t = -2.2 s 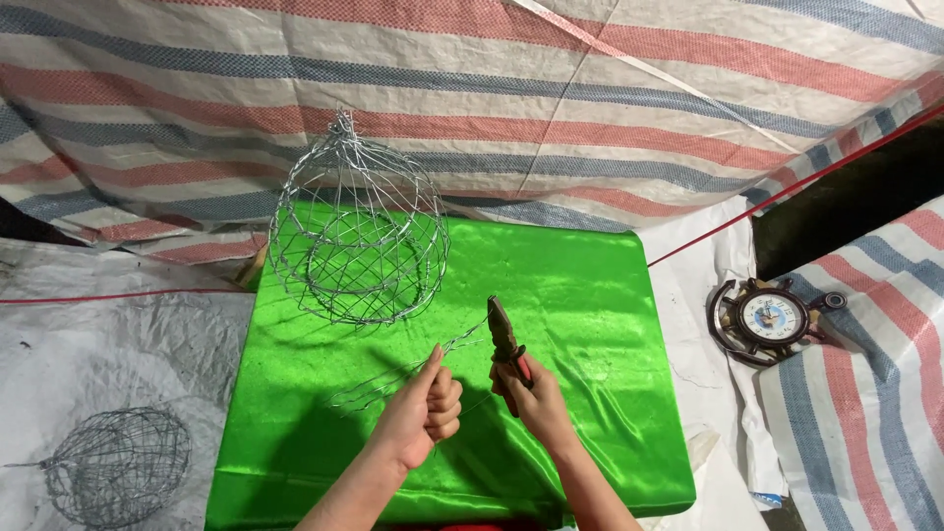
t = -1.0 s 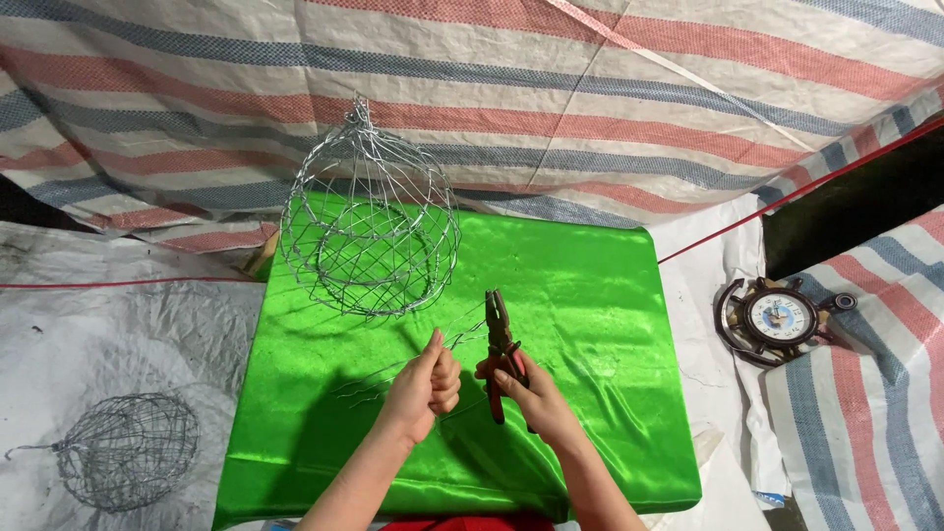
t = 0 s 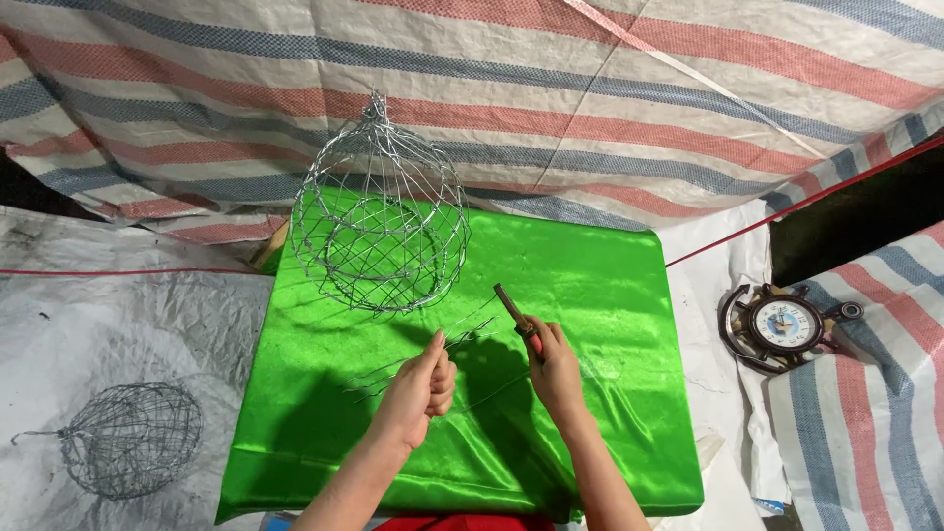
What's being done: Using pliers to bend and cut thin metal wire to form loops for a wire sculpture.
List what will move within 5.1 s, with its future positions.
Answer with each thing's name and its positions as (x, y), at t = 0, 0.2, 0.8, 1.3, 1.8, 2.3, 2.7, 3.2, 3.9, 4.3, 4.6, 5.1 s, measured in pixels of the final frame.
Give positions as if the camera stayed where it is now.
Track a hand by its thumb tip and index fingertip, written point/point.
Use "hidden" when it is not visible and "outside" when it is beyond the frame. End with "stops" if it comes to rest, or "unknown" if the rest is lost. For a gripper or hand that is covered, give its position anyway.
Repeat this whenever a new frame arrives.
red-handled pliers: (524, 326) (516, 326) (484, 350) (485, 372) (481, 356) (480, 356) (484, 355) (500, 342) (509, 349) (500, 344) (506, 344) (501, 350)
left hand: (436, 337)/(424, 383) (448, 350)/(437, 395) (436, 339)/(423, 382) (437, 359)/(414, 396) (450, 348)/(428, 380) (453, 344)/(436, 381) (445, 340)/(426, 351) (445, 337)/(432, 348) (439, 348)/(413, 367) (444, 353)/(418, 377) (439, 345)/(417, 374) (436, 337)/(413, 372)
right hand: (528, 345)/(525, 317) (513, 345)/(515, 316) (485, 383)/(480, 369) (487, 399)/(478, 394) (490, 380)/(485, 349) (478, 384)/(473, 354) (489, 386)/(483, 356) (495, 374)/(490, 358) (505, 374)/(494, 359) (495, 368)/(482, 348) (498, 370)/(490, 347) (490, 373)/(482, 351)

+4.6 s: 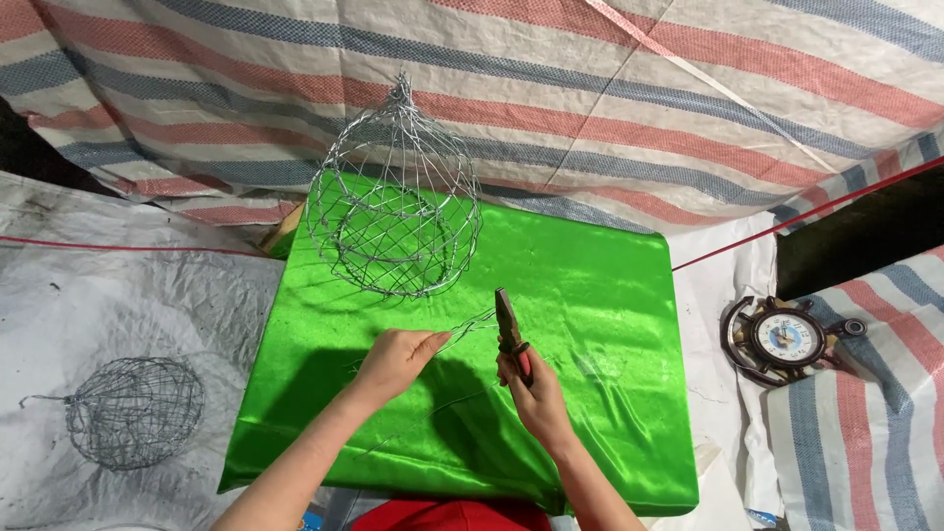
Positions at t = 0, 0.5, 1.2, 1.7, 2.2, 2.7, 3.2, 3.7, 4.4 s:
red-handled pliers: (512, 341) (507, 347) (523, 344) (485, 398) (485, 398) (519, 397) (507, 382) (514, 359) (512, 356)
thin metal wire strand: (451, 332) (448, 331) (445, 331) (421, 304) (431, 307) (452, 312) (469, 318) stops
left hand: (446, 338)/(423, 367) (443, 331)/(420, 364) (429, 340)/(446, 333) (421, 313)/(427, 301) (426, 313)/(440, 312) (442, 324)/(446, 309) (462, 321)/(460, 318) (458, 324)/(463, 319) (459, 328)/(467, 317)
right hand: (503, 367)/(496, 344) (495, 369)/(488, 347) (513, 371)/(509, 346) (487, 433)/(470, 405) (485, 426)/(472, 401) (518, 423)/(509, 398) (504, 408)/(493, 397) (515, 395)/(520, 351) (512, 384)/(512, 358)

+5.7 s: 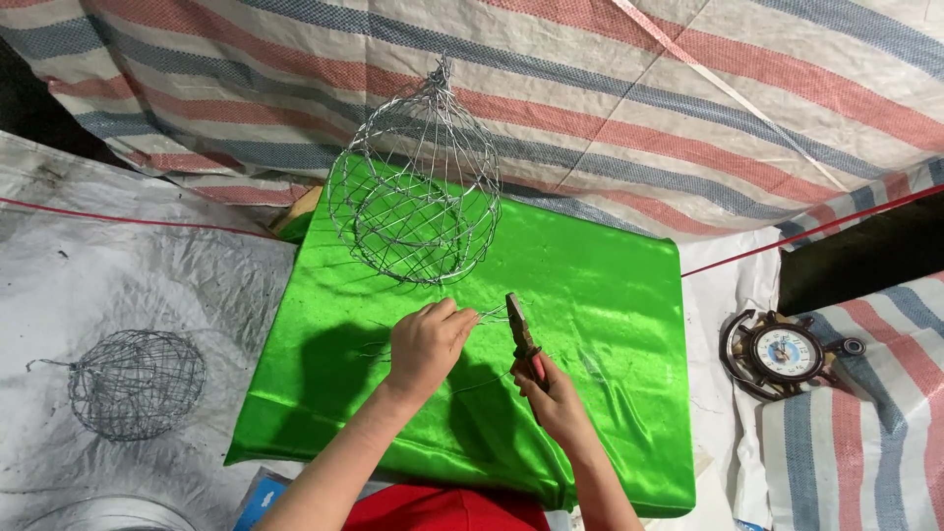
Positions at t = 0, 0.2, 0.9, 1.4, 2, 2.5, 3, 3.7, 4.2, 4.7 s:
red-handled pliers: (527, 348) (534, 337) (514, 343) (520, 353) (509, 357) (516, 353) (513, 358) (515, 337) (518, 348) (533, 335)
thin metal wire strand: (482, 314) (486, 311) (487, 314) (494, 315) (475, 322) (475, 322) (478, 320) (476, 329) (468, 327) (463, 322)
left hand: (470, 316)/(472, 315) (478, 317)/(476, 327) (480, 329)/(487, 325) (485, 329)/(496, 320) (468, 334)/(473, 330) (471, 338)/(474, 335) (465, 334)/(475, 327) (472, 337)/(483, 345) (461, 338)/(468, 327) (457, 329)/(467, 335)
right hand: (521, 377)/(516, 366) (529, 357)/(537, 326) (514, 383)/(518, 338) (516, 385)/(507, 363) (514, 396)/(506, 356) (518, 387)/(508, 358) (514, 388)/(504, 370) (508, 354)/(508, 331) (514, 380)/(502, 353) (527, 356)/(532, 325)

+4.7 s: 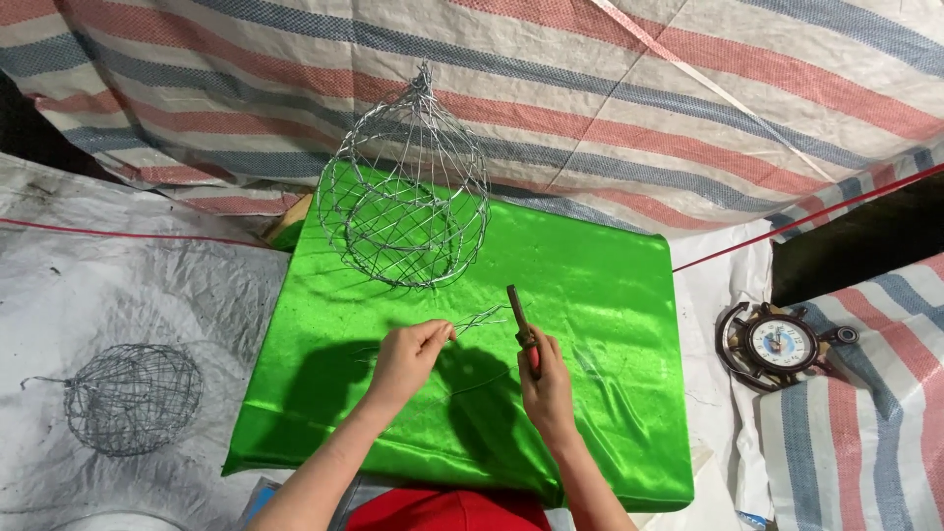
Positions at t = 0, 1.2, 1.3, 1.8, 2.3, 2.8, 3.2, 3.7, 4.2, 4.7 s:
red-handled pliers: (527, 336) (519, 346) (525, 343) (504, 376) (530, 363) (528, 356) (542, 343) (536, 339) (528, 364) (532, 359)
thin metal wire strand: (456, 326) (462, 335) (463, 334) (446, 336) (448, 336) (443, 341) (448, 341) (452, 342) (445, 331) (453, 332)
left hand: (450, 333)/(460, 339) (457, 349)/(467, 342) (462, 347)/(472, 347) (432, 340)/(441, 330) (438, 341)/(444, 338) (439, 348)/(447, 353) (446, 353)/(454, 354) (443, 351)/(463, 353) (429, 341)/(441, 325) (428, 344)/(452, 329)
right hand: (521, 357)/(525, 326) (516, 363)/(521, 331) (526, 357)/(529, 321) (509, 411)/(492, 395) (527, 397)/(512, 367) (521, 384)/(514, 370) (545, 356)/(547, 323) (526, 367)/(526, 337) (525, 392)/(515, 371) (527, 386)/(520, 371)

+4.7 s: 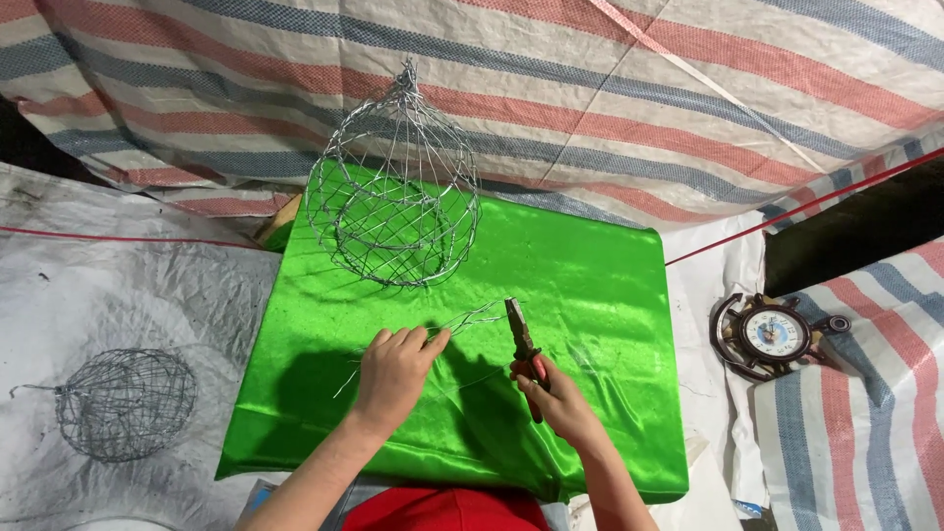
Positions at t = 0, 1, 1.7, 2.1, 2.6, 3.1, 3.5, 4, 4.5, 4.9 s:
red-handled pliers: (527, 354) (516, 357) (493, 367) (520, 355) (524, 359) (517, 377) (522, 366) (528, 368) (532, 357) (529, 353)
thin metal wire strand: (447, 329) (450, 332) (459, 347) (456, 327) (464, 343) (494, 348) (501, 347) (497, 343) (503, 332) (501, 331)
left hand: (423, 342)/(445, 326) (450, 346)/(451, 342) (457, 350)/(444, 363) (448, 351)/(454, 324) (456, 350)/(467, 359) (486, 357)/(490, 348) (490, 360)/(495, 358) (483, 352)/(493, 342) (488, 346)/(499, 335) (488, 341)/(498, 330)
right hand: (523, 381)/(515, 366) (512, 382)/(505, 376) (492, 396)/(483, 386) (517, 382)/(510, 362) (515, 385)/(512, 373) (515, 407)/(507, 392) (523, 400)/(517, 377) (521, 403)/(510, 394) (516, 392)/(510, 380) (522, 383)/(526, 371)

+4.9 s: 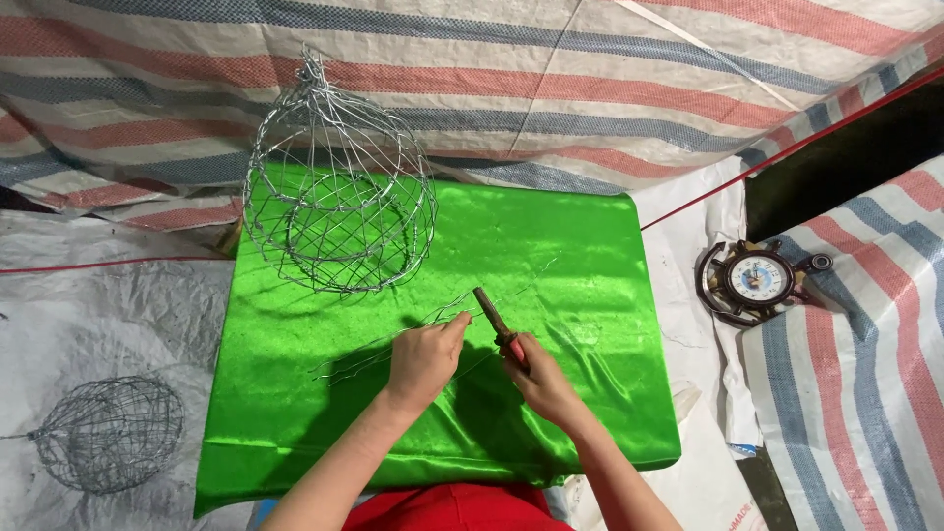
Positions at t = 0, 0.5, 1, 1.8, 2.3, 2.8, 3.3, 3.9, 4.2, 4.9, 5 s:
red-handled pliers: (504, 335) (496, 331) (519, 328) (519, 341) (525, 325) (508, 346) (518, 323) (512, 333) (529, 312) (536, 321) (559, 315)
thin metal wire strand: (474, 316) (468, 313) (467, 322) (444, 331) (450, 332) (429, 337) (425, 338) (419, 340) (416, 337) (393, 344) (388, 351)
left hand: (461, 328)/(470, 315) (460, 326)/(467, 318) (459, 339)/(465, 331) (432, 346)/(442, 337) (441, 349)/(450, 337) (420, 356)/(427, 341) (417, 354)/(430, 341) (409, 361)/(421, 348) (405, 357)/(416, 347) (386, 359)/(396, 346) (384, 359)/(394, 346)
right hand: (501, 367)/(503, 354) (495, 368)/(491, 340) (509, 358)/(512, 341) (517, 372)/(511, 342) (516, 355)/(517, 340) (513, 384)/(496, 367) (516, 354)/(516, 341) (512, 364)/(503, 337) (521, 346)/(524, 326) (531, 351)/(527, 334) (532, 353)/(527, 334)

